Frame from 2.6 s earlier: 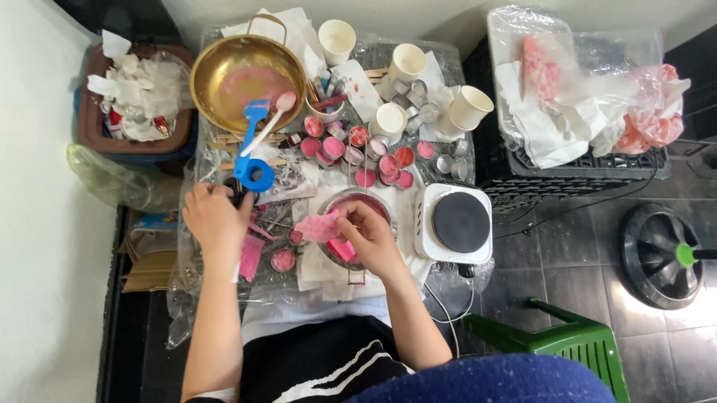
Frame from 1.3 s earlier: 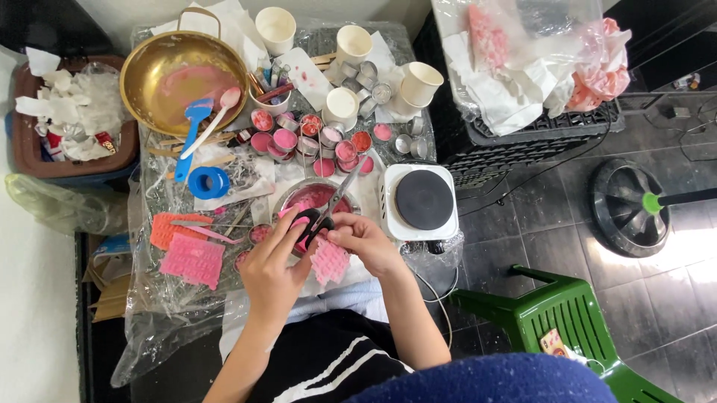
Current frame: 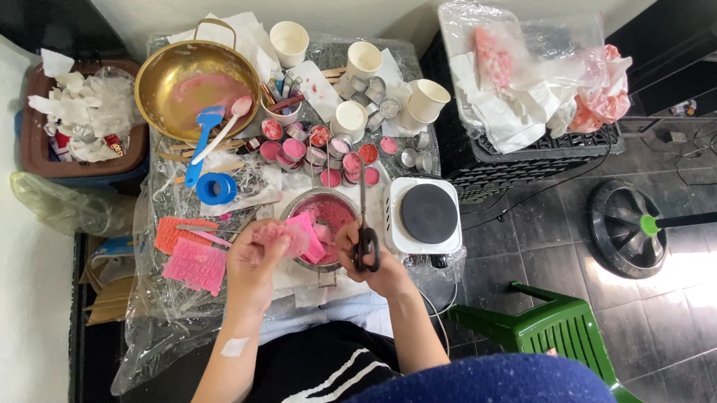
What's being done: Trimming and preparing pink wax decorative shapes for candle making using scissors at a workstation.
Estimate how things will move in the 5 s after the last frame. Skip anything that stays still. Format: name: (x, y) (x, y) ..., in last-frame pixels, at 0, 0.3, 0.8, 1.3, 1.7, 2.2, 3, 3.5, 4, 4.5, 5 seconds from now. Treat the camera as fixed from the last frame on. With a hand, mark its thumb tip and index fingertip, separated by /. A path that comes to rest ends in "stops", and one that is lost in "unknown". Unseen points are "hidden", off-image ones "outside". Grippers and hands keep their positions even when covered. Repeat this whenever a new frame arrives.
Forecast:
black-handled scissors: (363, 222) (350, 238) (374, 252) (372, 277) (370, 273) (370, 271) (368, 272) (385, 274) (381, 277) stops
pale pink textured wax piece: (280, 237) (276, 241) (272, 228) (293, 227) (293, 224) (294, 226) (295, 227) (291, 224) (302, 235) (307, 237) (308, 235)
left hand: (287, 242)/(278, 221) (281, 238)/(276, 226) (286, 237)/(281, 205) (298, 233)/(303, 204) (302, 230)/(306, 203) (304, 231)/(308, 204) (306, 233)/(310, 206) (298, 226)/(303, 201) (311, 241)/(323, 216) (315, 245)/(328, 219) (318, 246)/(329, 220)
right hand: (371, 256)/(359, 244) (329, 262)/(326, 233) (370, 283)/(362, 242) (383, 310)/(360, 275) (380, 303)/(362, 268) (378, 302)/(361, 269) (376, 296)/(360, 269) (396, 303)/(376, 272) (393, 307)/(372, 279) stops

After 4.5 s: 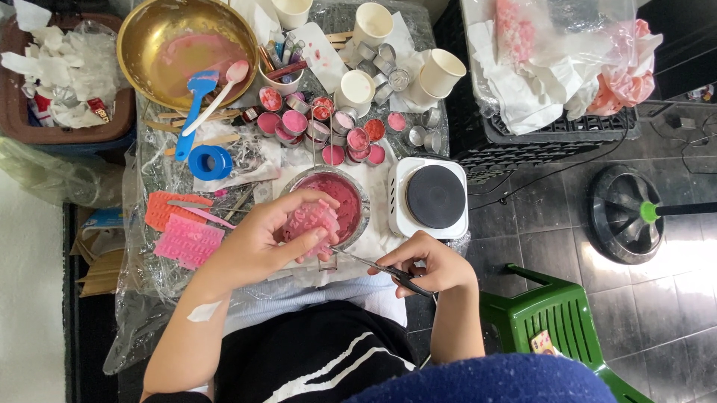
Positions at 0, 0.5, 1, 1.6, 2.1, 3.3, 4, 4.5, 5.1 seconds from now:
black-handled scissors: (387, 270) (386, 270) (402, 238) (358, 211) (349, 199) (360, 201) (359, 200) (359, 203) (354, 214)
pale pink textured wax piece: (310, 227) (312, 226) (297, 214) (304, 215) (310, 218) (324, 221) (323, 222) (323, 224) (317, 238)
left hand: (319, 237)/(333, 208) (322, 238)/(335, 210) (310, 222)/(314, 193) (315, 220)/(313, 186) (313, 217)/(316, 190) (249, 305)/(258, 285) (254, 304)/(252, 290) (237, 254)/(231, 243) (314, 251)/(310, 227)
right hand: (395, 299)/(375, 270) (396, 297)/(376, 273) (392, 264)/(382, 237) (328, 241)/(338, 209) (318, 229)/(329, 202) (335, 227)/(345, 204) (334, 228)/(343, 205) (334, 229)/(343, 207) (328, 244)/(336, 218)

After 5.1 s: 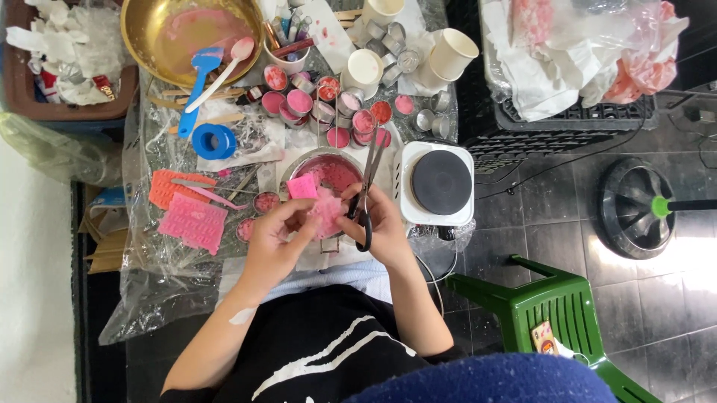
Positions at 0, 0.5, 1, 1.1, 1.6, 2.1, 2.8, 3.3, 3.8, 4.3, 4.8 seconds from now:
black-handled scissors: (364, 193) (381, 188) (379, 194) (379, 194) (378, 193) (375, 187) (356, 237) (356, 237) (358, 234) (373, 196) (369, 192)
pale pink textured wax piece: (325, 215) (328, 221) (327, 224) (327, 225) (332, 225) (330, 234) (320, 226) (319, 227) (314, 231) (326, 232) (331, 239)
left hand: (321, 228)/(319, 204) (324, 210)/(328, 201) (332, 210)/(335, 210) (332, 210)/(335, 210) (334, 213)/(333, 207) (344, 226)/(344, 208) (318, 196)/(319, 191) (318, 195)/(319, 191) (319, 201)/(319, 198) (333, 204)/(336, 197) (339, 216)/(338, 209)
right hand: (336, 222)/(346, 197) (349, 218)/(361, 190) (344, 222)/(359, 194) (344, 222)/(359, 194) (345, 218)/(360, 191) (347, 221)/(355, 192) (352, 272)/(345, 247) (359, 275)/(346, 251) (356, 270)/(349, 248) (353, 217)/(354, 207) (348, 213)/(351, 207)

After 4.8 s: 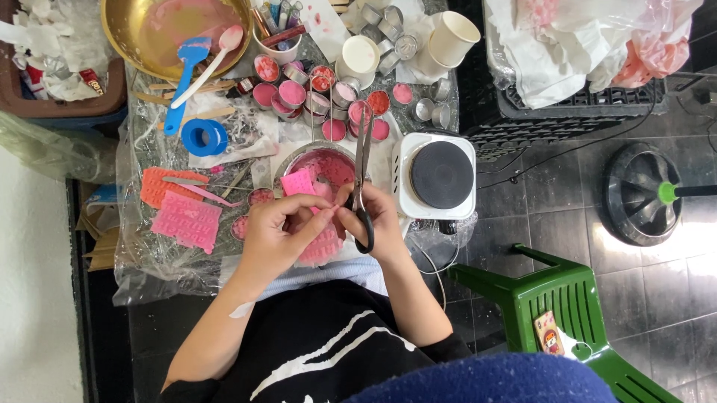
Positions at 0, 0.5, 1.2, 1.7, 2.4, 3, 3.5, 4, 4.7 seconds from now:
black-handled scissors: (358, 188) (358, 191) (367, 181) (356, 183) (348, 196) (374, 183) (357, 190) stops
pale pink textured wax piece: (320, 240) (322, 240) (323, 230) (324, 223) (310, 217) (335, 194) (315, 205) stops
left hand: (327, 216)/(326, 208) (325, 217)/(323, 205) (328, 210)/(331, 192) (330, 209)/(333, 193) (282, 198)/(280, 195) (230, 223)/(230, 211) (319, 222)/(316, 191) (319, 221)/(319, 192) (334, 220)/(333, 203)
right hand: (338, 211)/(340, 204) (336, 214)/(339, 206) (349, 197)/(345, 192) (342, 205)/(339, 201) (332, 223)/(331, 215) (356, 203)/(356, 197) (342, 215)/(338, 208) stops

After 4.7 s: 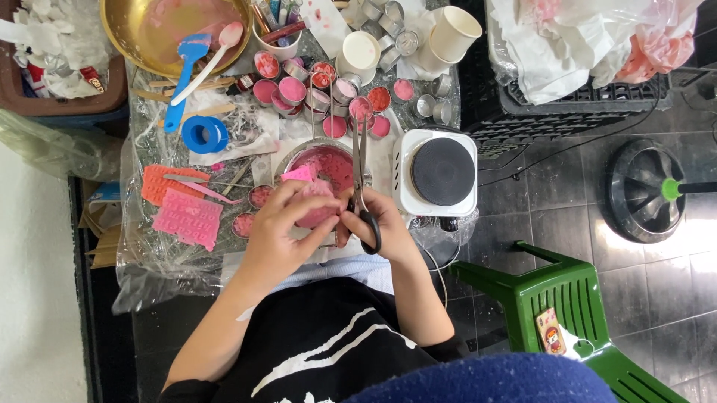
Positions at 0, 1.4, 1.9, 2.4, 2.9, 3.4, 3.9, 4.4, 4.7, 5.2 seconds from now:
black-handled scissors: (358, 190) (349, 204) (353, 201) (360, 191) (360, 191) (370, 176) (378, 168) (379, 168) (378, 175) (342, 235)
pale pink textured wax piece: (315, 206) (313, 204) (310, 205) (315, 203) (314, 205) (311, 204) (318, 196) (317, 198) (312, 199) (302, 185)
left hand: (334, 219)/(332, 202) (329, 217)/(324, 206) (328, 209)/(322, 201) (331, 213)/(332, 196) (329, 211)/(329, 203) (321, 215)/(318, 207) (256, 217)/(253, 207) (292, 219)/(281, 186) (315, 211)/(310, 184) (302, 187)/(300, 177)
right hand: (344, 215)/(341, 209) (337, 219)/(341, 205) (335, 218)/(337, 206) (341, 213)/(342, 205) (340, 214)/(340, 207) (337, 199)/(346, 183) (339, 195)/(355, 176) (344, 193)/(356, 175) (353, 197)/(355, 179) (338, 274)/(325, 243)

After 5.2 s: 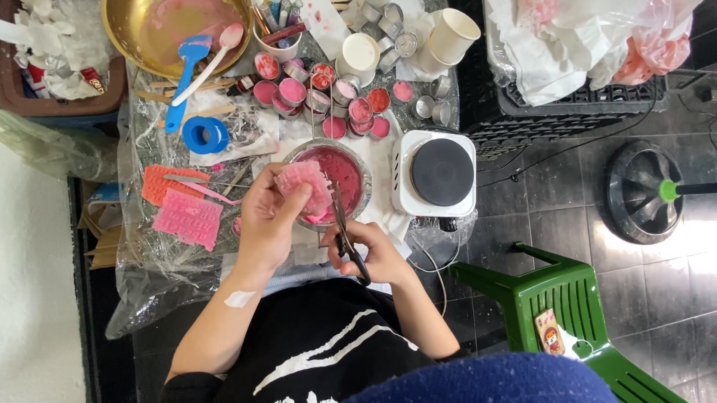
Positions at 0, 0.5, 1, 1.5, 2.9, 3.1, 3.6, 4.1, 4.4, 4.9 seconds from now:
pale pink textured wax piece: (305, 186) (307, 186) (314, 193) (307, 187) (306, 201) (305, 200) (301, 195) (301, 187) (303, 186) (312, 184)
left hand: (305, 188)/(302, 177) (313, 188)/(307, 175) (318, 199)/(315, 178) (313, 189)/(316, 175) (321, 202)/(319, 188) (321, 206)/(321, 186) (312, 199)/(309, 178) (315, 197)/(312, 168) (316, 200)/(313, 178) (313, 193)/(311, 172)
right hand: (340, 274)/(327, 243) (341, 270)/(327, 246) (343, 270)/(331, 245) (351, 269)/(339, 251) (350, 280)/(341, 258) (351, 278)/(343, 260) (352, 277)/(346, 259) stops

